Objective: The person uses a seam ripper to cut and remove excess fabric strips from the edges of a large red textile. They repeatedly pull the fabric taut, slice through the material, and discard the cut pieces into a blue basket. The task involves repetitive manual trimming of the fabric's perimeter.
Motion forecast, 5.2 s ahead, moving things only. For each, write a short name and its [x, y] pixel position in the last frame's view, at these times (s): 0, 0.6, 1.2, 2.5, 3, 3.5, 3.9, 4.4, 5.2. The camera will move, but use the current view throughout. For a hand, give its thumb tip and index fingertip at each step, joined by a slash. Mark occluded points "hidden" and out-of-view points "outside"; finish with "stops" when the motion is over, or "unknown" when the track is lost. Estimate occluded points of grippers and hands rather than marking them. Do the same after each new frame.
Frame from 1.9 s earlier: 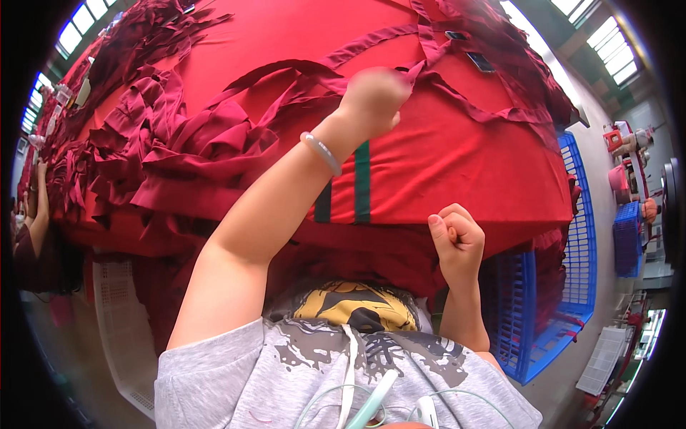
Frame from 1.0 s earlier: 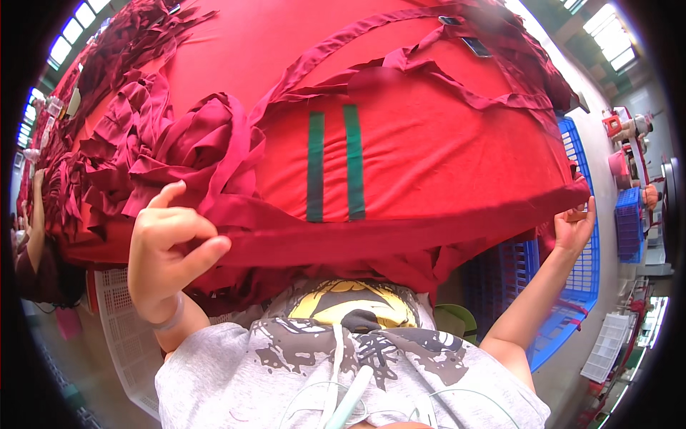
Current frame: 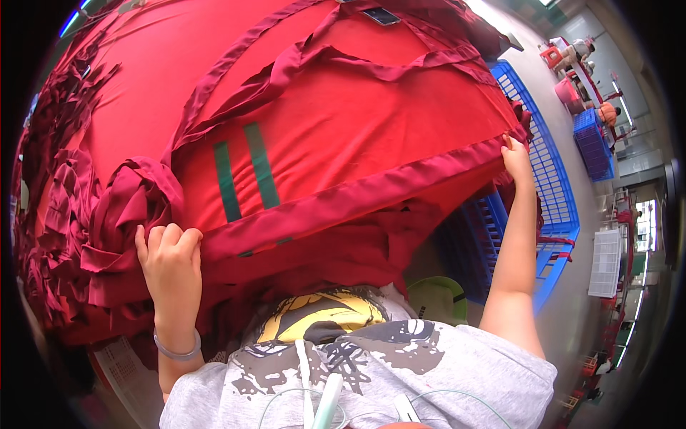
seam ripper with orange handle: [505, 142] [334, 156] [290, 236] [278, 234] [286, 237] [289, 235] [351, 198] [393, 253] [384, 124]
maroon fabric strip: [279, 223] [273, 227] [257, 236] [256, 237] [257, 236] [257, 236] [202, 284] hidden hidden
maroon fabric strip: [273, 73] [273, 73] [273, 73] [273, 73] [273, 73] [273, 73] [273, 73] [274, 70] [243, 265]
left hand: [194, 241]/[194, 238] [220, 254]/[218, 238] [282, 261]/[273, 231] [277, 258]/[265, 234] [279, 262]/[270, 231] [276, 259]/[271, 233] [93, 298]/[92, 288] [269, 95]/[256, 62] [188, 328]/[182, 312]
right hand: [508, 143]/[508, 134] [349, 188]/[343, 151] [308, 265]/[294, 238] [295, 260]/[283, 236] [305, 260]/[288, 235] [309, 256]/[295, 233] [358, 215]/[345, 199] [347, 252]/[370, 265] [361, 129]/[362, 145]

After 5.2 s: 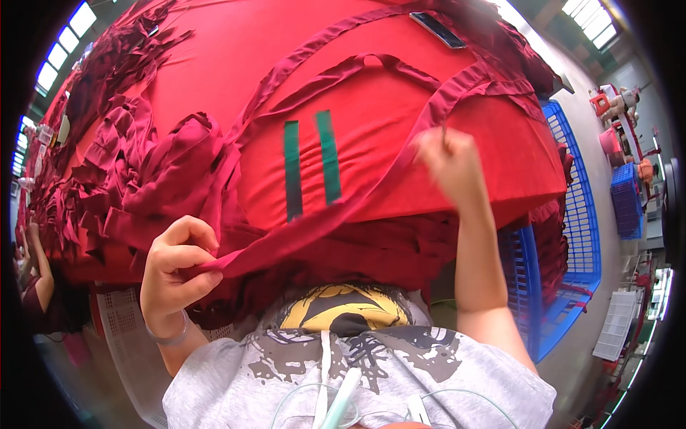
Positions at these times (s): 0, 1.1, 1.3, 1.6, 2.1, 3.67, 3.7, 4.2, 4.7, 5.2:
seam ripper with orange handle: [444, 137] hidden hidden hidden hidden [355, 184] [344, 193] [337, 192] [332, 217] [339, 183]
maroon fabric strip: [289, 238] [325, 188] [333, 225] [340, 208] [343, 208] [318, 211] stops
left hand: [223, 281]/[221, 265] [247, 198]/[252, 179] [260, 211]/[265, 209] [278, 197]/[264, 206] [256, 207]/[257, 200] [331, 254]/[326, 209] [331, 254]/[324, 209] [325, 249]/[317, 210] [324, 253]/[320, 214] [322, 254]/[319, 216]
right hand: [424, 138]/[421, 152] [587, 174]/[588, 163] [586, 177]/[585, 168] [578, 176]/[574, 169] [555, 170]/[561, 172] [357, 213]/[355, 188] [352, 225]/[347, 200] [341, 229]/[336, 203] [342, 248]/[333, 222] [343, 220]/[338, 192]

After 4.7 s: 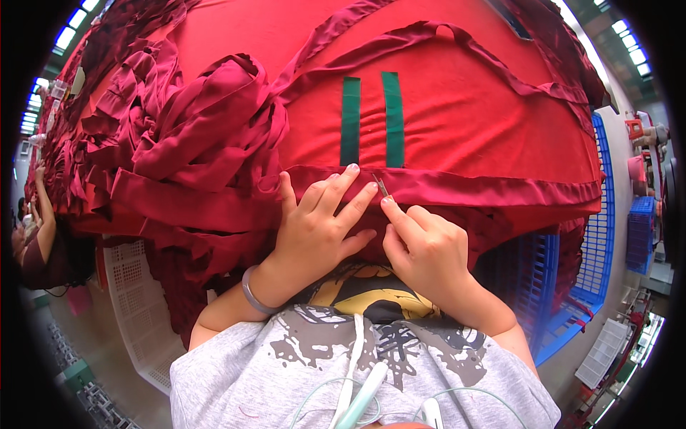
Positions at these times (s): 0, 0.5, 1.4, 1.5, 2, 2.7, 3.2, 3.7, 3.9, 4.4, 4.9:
seam ripper with orange handle: [386, 194] [403, 158] [393, 174] [394, 179] [389, 188] [386, 190] [389, 195] [383, 187] [397, 167] [395, 190] [385, 191]
right hand: [392, 230]/[387, 200] [400, 201]/[401, 169] [395, 217]/[392, 187] [398, 221]/[395, 192] [396, 227]/[393, 197] [390, 215]/[389, 186] [398, 227]/[397, 198] [393, 216]/[389, 187] [400, 208]/[398, 179] [404, 223]/[398, 196] [396, 220]/[389, 195]

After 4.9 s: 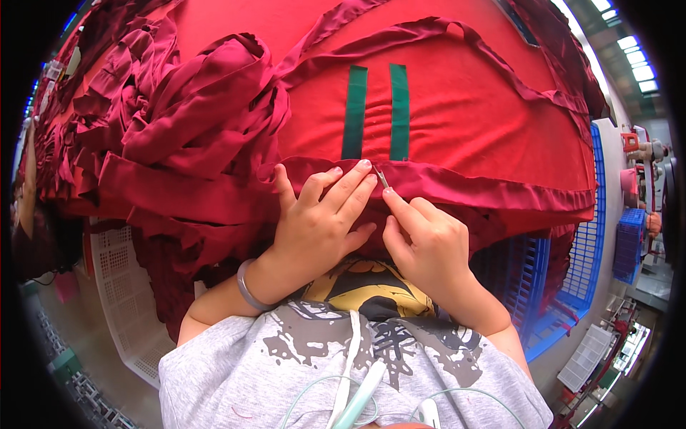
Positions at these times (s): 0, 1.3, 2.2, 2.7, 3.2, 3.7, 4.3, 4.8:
seam ripper with orange handle: [386, 186] [381, 186] [513, 216] [504, 234] [502, 201] [567, 210] [596, 213] [608, 214]
maroon fabric strip: [375, 178] [376, 192] [239, 202] hidden hidden hidden hidden hidden
maroon fabric strip: [408, 31] [408, 31] [408, 31] [384, 35] [393, 232] [411, 167] [381, 172] [363, 159]
left hand: [367, 224]/[370, 179] [371, 203]/[372, 177] [49, 173]/[41, 169] [370, 54]/[361, 32] [333, 281]/[325, 235] [184, 204]/[190, 181] [202, 147]/[183, 152] [226, 140]/[214, 131]
right hand: [396, 216]/[389, 190] [392, 189]/[394, 186] [483, 192]/[499, 222] [481, 210]/[494, 236] [508, 180]/[469, 163] [541, 199]/[551, 172] [602, 190]/[598, 192] [604, 194]/[603, 199]

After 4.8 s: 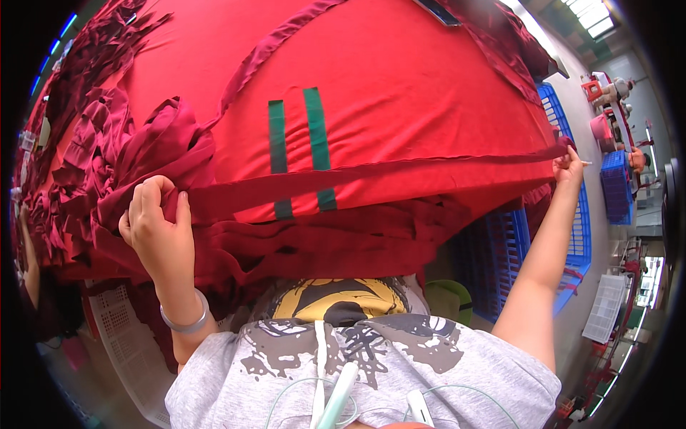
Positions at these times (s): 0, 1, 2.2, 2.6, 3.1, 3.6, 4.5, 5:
seam ripper with orange handle: [577, 162] [554, 130] [323, 193] [322, 188] [321, 187] [338, 151] [333, 156] [329, 152]
maroon fabric strip: [305, 181] [337, 173] [314, 182] stops
left hand: [179, 193]/[167, 188] [274, 211]/[260, 187] [306, 224]/[305, 182] [306, 223]/[310, 181] [307, 222]/[302, 179] [301, 222]/[302, 184] [304, 223]/[313, 187] [305, 224]/[314, 186]
right hand: [566, 144]/[567, 149] [551, 137]/[552, 139] [337, 222]/[331, 190] [333, 217]/[328, 186] [335, 209]/[327, 175] [334, 189]/[333, 158] [336, 193]/[333, 164] [336, 180]/[331, 147]

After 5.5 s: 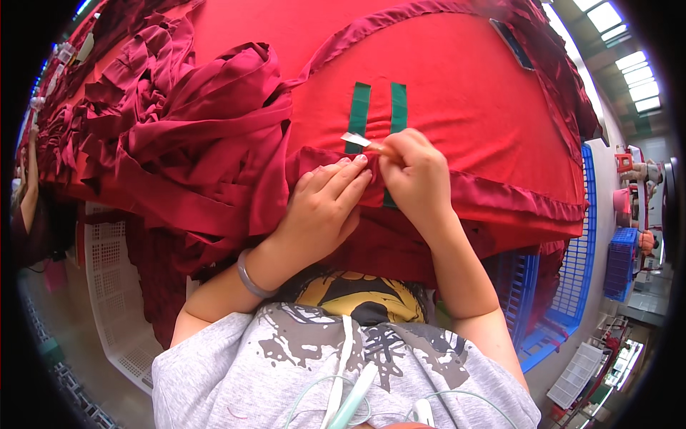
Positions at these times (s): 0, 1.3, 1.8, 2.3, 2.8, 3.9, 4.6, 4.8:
seam ripper with orange handle: [375, 147] [501, 226] [488, 211] [441, 160] hidden hidden [570, 191] [453, 164]
maroon fabric strip: [347, 34] [366, 36] [401, 151] [361, 178] [386, 171] [366, 186] [386, 186] [379, 184]
left hand: [352, 207]/[366, 174] [354, 80]/[344, 54] [345, 193]/[360, 169] [320, 260]/[337, 250] [295, 193]/[308, 176] [322, 166]/[329, 147] [347, 220]/[365, 183] [351, 223]/[365, 185]
right hand: [389, 151]/[394, 152] [472, 203]/[472, 229] [461, 196]/[435, 199] [433, 131]/[407, 138] [573, 167]/[564, 153] [588, 210]/[590, 206] [561, 192]/[564, 196] [456, 203]/[463, 169]

